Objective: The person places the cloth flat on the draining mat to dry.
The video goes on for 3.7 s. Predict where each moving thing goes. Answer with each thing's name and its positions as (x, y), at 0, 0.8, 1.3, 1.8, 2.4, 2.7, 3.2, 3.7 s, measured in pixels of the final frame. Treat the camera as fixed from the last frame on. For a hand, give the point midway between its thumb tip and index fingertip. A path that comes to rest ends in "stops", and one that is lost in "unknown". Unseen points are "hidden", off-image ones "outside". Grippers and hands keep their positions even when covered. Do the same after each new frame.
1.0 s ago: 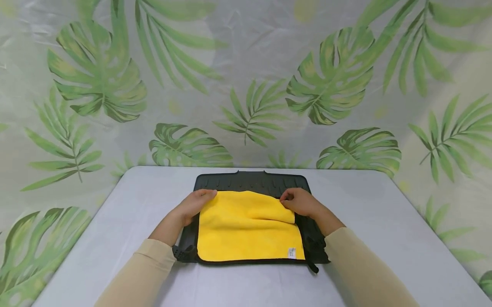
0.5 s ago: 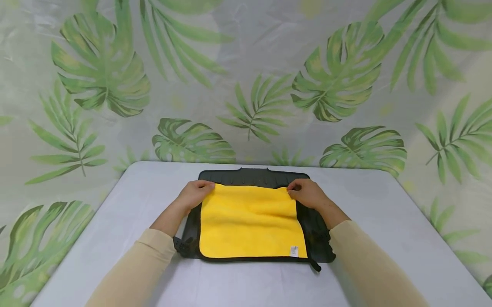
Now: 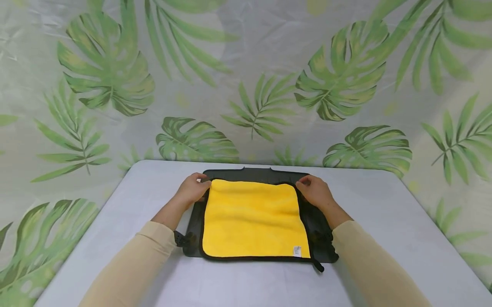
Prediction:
left hand: (214, 179) (216, 183) (218, 178) (215, 174) (243, 182) (251, 189) (232, 185) (254, 205)
right hand: (300, 184) (297, 182) (296, 177) (298, 174) (267, 184) (259, 190) (282, 185) (256, 205)

